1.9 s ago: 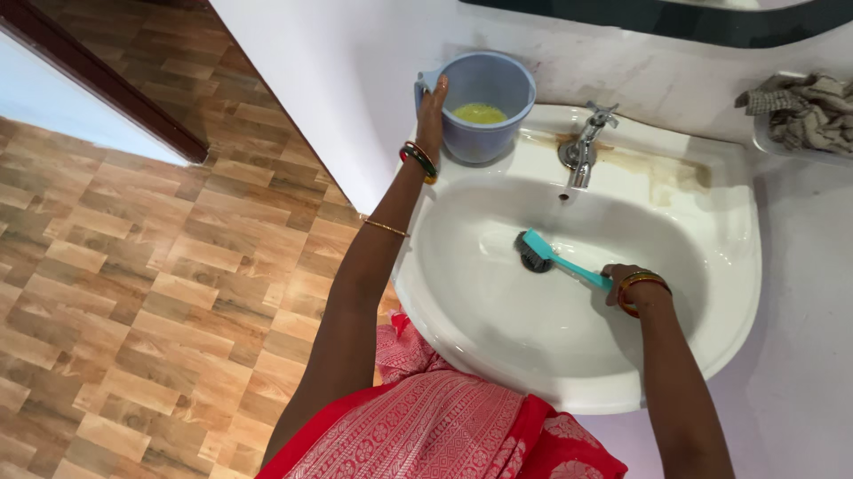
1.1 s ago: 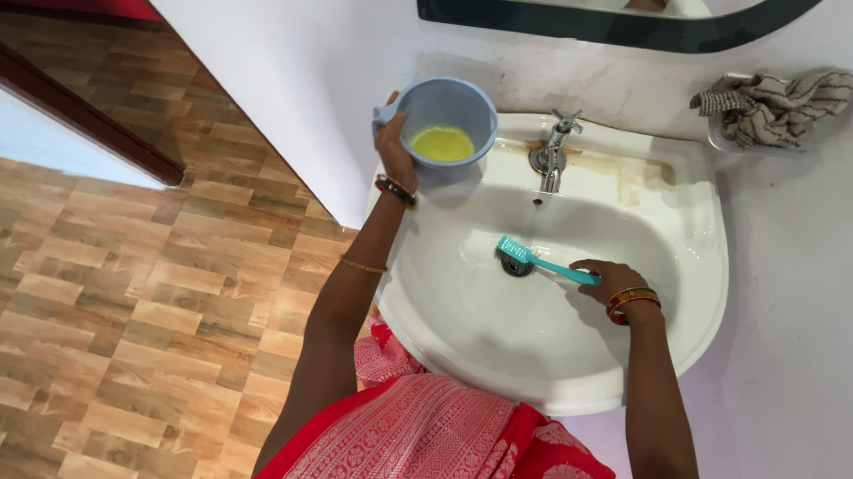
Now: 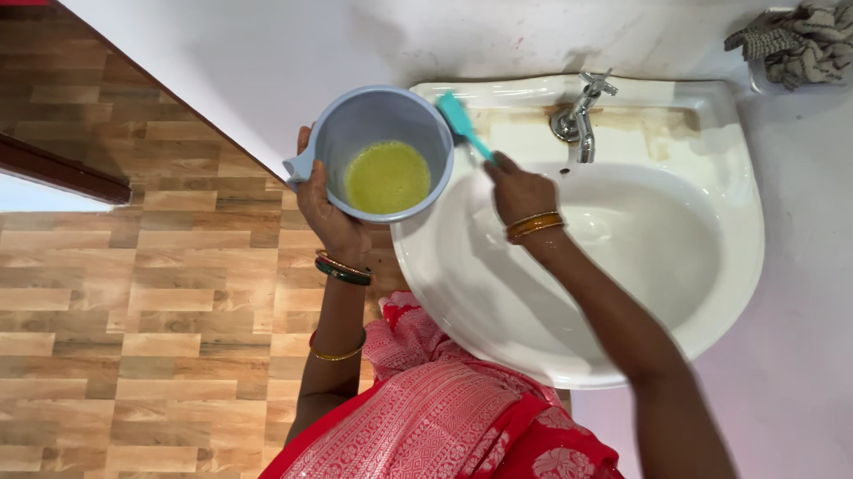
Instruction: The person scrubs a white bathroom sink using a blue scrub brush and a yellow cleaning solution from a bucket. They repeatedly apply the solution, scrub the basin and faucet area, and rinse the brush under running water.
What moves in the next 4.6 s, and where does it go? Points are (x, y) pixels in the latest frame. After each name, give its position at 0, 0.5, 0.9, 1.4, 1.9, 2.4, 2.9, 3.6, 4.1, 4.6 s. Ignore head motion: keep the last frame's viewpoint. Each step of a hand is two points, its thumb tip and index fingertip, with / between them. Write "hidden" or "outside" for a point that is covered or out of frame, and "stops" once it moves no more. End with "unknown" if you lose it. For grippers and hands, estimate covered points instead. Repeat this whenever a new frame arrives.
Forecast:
light blue plastic mug: (381, 154) (401, 128) (424, 108) (437, 93) (458, 110) (457, 106) (446, 99) stops
turquoise scrub brush: (480, 146) (543, 143) (549, 144) (492, 168) (644, 246) (656, 145) (700, 134) (632, 136) (663, 139) (666, 133)
left hand: (318, 163)/(308, 130) (340, 129)/(328, 93) (369, 105)/(359, 69) (380, 91)/(366, 54) (414, 100)/(402, 73) (401, 131)/(409, 113) (419, 193)/(406, 168) (451, 220)/(452, 202) stops
right hand: (504, 176)/(491, 163) (550, 174)/(540, 162) (551, 178)/(550, 169) (496, 202)/(495, 187) (652, 291)/(660, 272) (655, 179)/(650, 172) (705, 176)/(698, 154) (687, 179)/(665, 150) (697, 179)/(681, 149) (686, 176)/(697, 146)

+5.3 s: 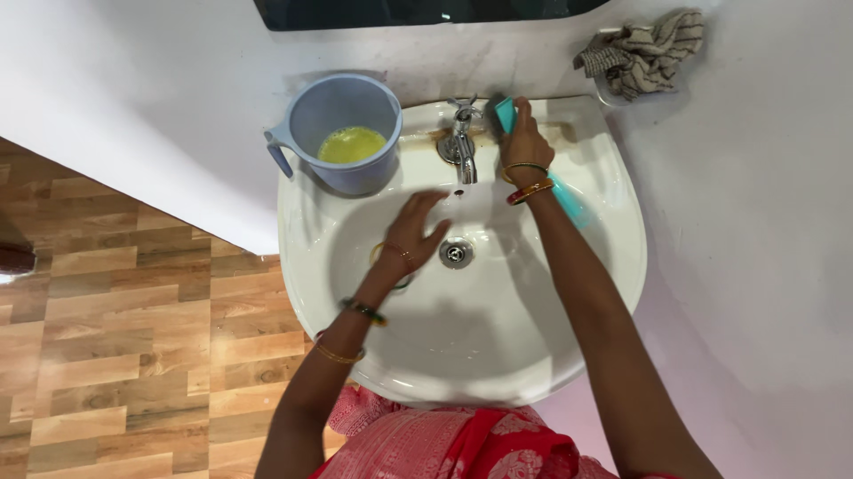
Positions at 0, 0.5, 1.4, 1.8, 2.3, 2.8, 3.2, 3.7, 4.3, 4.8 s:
turquoise scrub brush: (538, 164) (555, 132) (529, 162) (625, 182) (545, 193) (539, 221) (528, 220) (521, 223) (521, 218) (502, 236)
left hand: (448, 223)/(446, 194) (469, 214)/(461, 171) (439, 207)/(432, 157) (439, 207)/(433, 157) (439, 208)/(432, 158) (435, 194)/(430, 162) (446, 190)/(434, 160) stops
right hand: (501, 132)/(519, 102) (499, 136)/(484, 121) (485, 143)/(477, 112) (573, 165)/(574, 136) (505, 168)/(489, 143) (495, 196)/(492, 168) (484, 216)/(465, 207) (481, 214)/(458, 203) (470, 227)/(461, 210) (459, 245)/(451, 223)

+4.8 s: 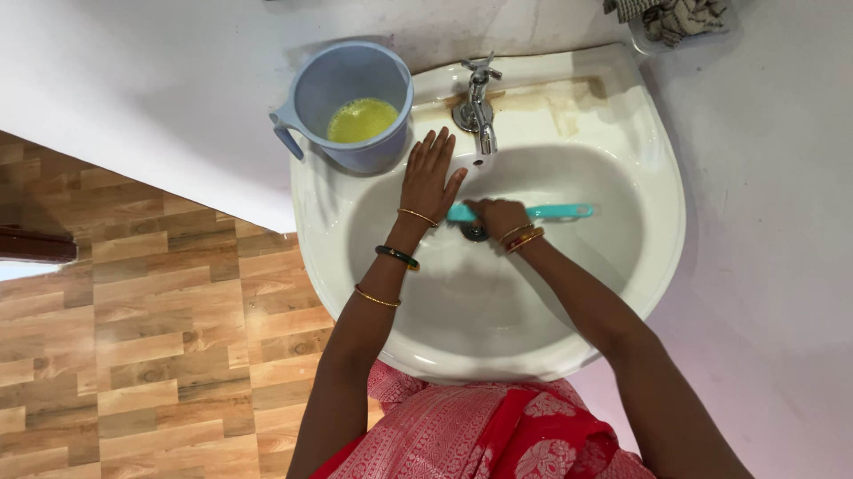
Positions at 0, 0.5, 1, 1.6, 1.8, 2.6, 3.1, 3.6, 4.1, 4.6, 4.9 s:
turquoise scrub brush: (522, 213) (532, 243) (567, 260) (545, 234) (505, 223) (485, 224) (498, 229) (514, 224) (537, 211) (531, 209) (522, 220)
left hand: (462, 169)/(450, 134) (463, 172)/(451, 137) (459, 166)/(446, 130) (466, 150)/(457, 119) (488, 98)/(481, 57) (483, 54)/(469, 49) (456, 231)/(453, 207) (474, 209)/(475, 178) (463, 166)/(455, 138) (518, 103)/(479, 61) (485, 79)/(478, 33)
right hand: (477, 225)/(468, 203) (485, 261)/(464, 231) (518, 282)/(493, 249) (494, 248)/(478, 220) (481, 224)/(476, 202) (478, 157)/(468, 158) (474, 167)/(463, 173) (480, 186)/(479, 175) (502, 206)/(507, 170) (498, 207)/(499, 179) (492, 223)/(483, 199)

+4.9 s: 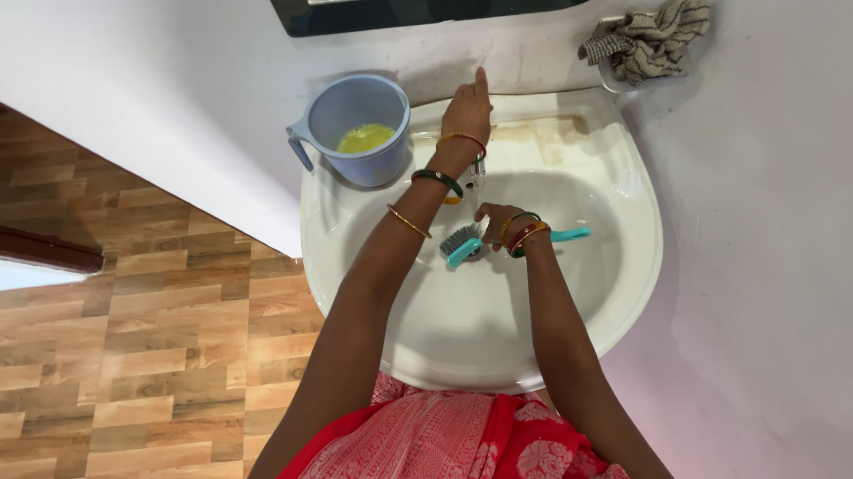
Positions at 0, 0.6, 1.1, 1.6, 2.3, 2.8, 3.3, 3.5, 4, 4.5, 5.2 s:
turquoise scrub brush: (517, 241) (512, 241) (487, 249) (487, 246) (455, 280) (535, 264) (570, 278) (457, 281) (527, 357) (494, 340) (572, 391)
chrome cross tap handle: (476, 104) (479, 104) (466, 73) stops
left hand: (486, 110)/(480, 69) (472, 111)/(495, 91) (425, 263)/(422, 231) (382, 262)/(369, 226) (368, 218)/(356, 177) (365, 197)/(352, 177) (364, 193)/(356, 199) (367, 192)/(360, 199) (361, 190)/(354, 191) (360, 190)/(351, 167) (351, 196)/(345, 157)
right hand: (489, 244)/(482, 221) (484, 246)/(479, 221) (430, 251)/(438, 232) (436, 243)/(443, 220) (405, 269)/(408, 241) (469, 281)/(481, 273) (494, 303)/(479, 262) (393, 287)/(376, 253) (456, 341)/(433, 311) (420, 340)/(406, 309) (515, 335)/(509, 302)

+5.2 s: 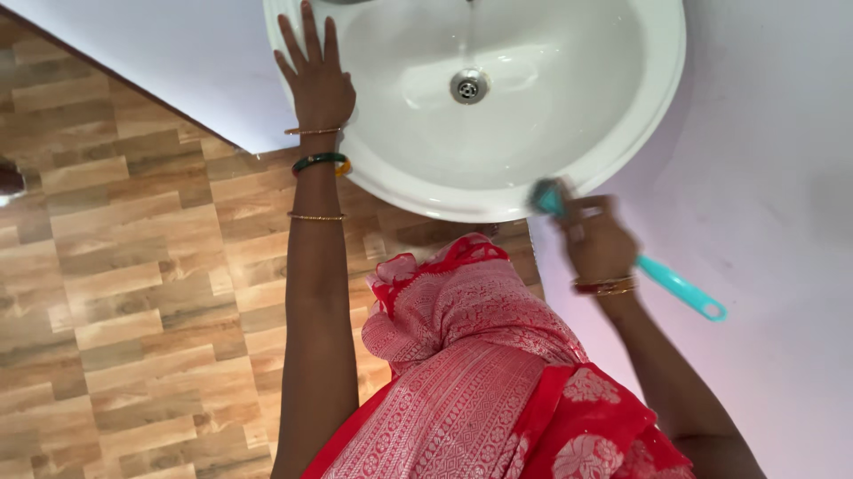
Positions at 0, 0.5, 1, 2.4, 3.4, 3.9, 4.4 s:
turquoise scrub brush: (632, 258) (647, 261) (688, 241) outside (549, 84) (545, 84) (555, 65)
left hand: (339, 74)/(325, 17) (484, 197)/(467, 205) (491, 189)/(478, 195) (538, 201)/(511, 173) (518, 118)/(520, 93) outside outside
right hand: (561, 212)/(556, 176) (582, 217)/(585, 181) (622, 191)/(627, 156) outside (488, 108)/(482, 88) (481, 93)/(482, 79) (481, 77)/(487, 75)

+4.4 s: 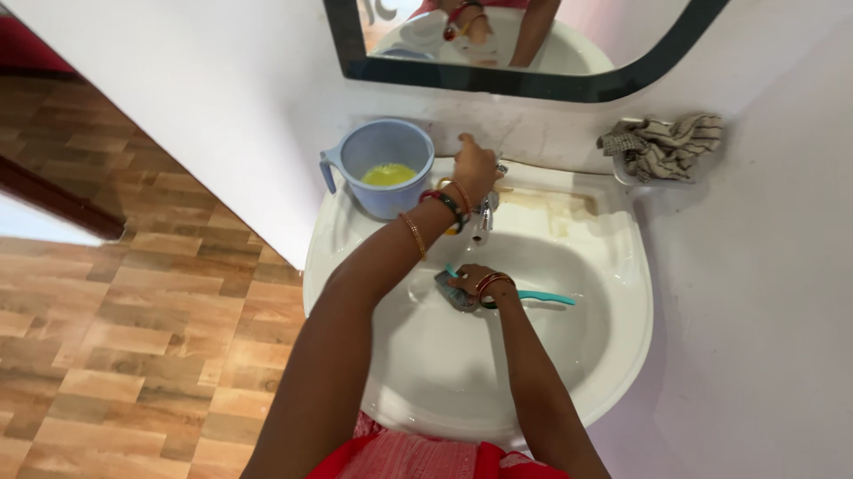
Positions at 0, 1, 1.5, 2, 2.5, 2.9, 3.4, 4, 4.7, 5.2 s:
turquoise scrub brush: (510, 291) (523, 295) (511, 300) (507, 296) (474, 311) (554, 314) (523, 329) (518, 300) (502, 298) (477, 300)
chrome cross tap handle: (496, 168) (470, 161) (470, 161) (470, 161) hidden hidden hidden hidden hidden hidden
left hand: (488, 181)/(490, 162) (443, 245)/(457, 257) (460, 248)/(479, 251) (463, 237)/(481, 250) (436, 228)/(430, 237) (436, 229)/(431, 234) stops
right hand: (448, 280)/(459, 278) (465, 257)/(474, 258) (468, 280)/(475, 248) (465, 277)/(480, 242) (443, 300)/(436, 280) (516, 306)/(518, 276) (475, 325)/(476, 312) (493, 284)/(493, 255) (473, 291)/(477, 269) (424, 285)/(444, 265)

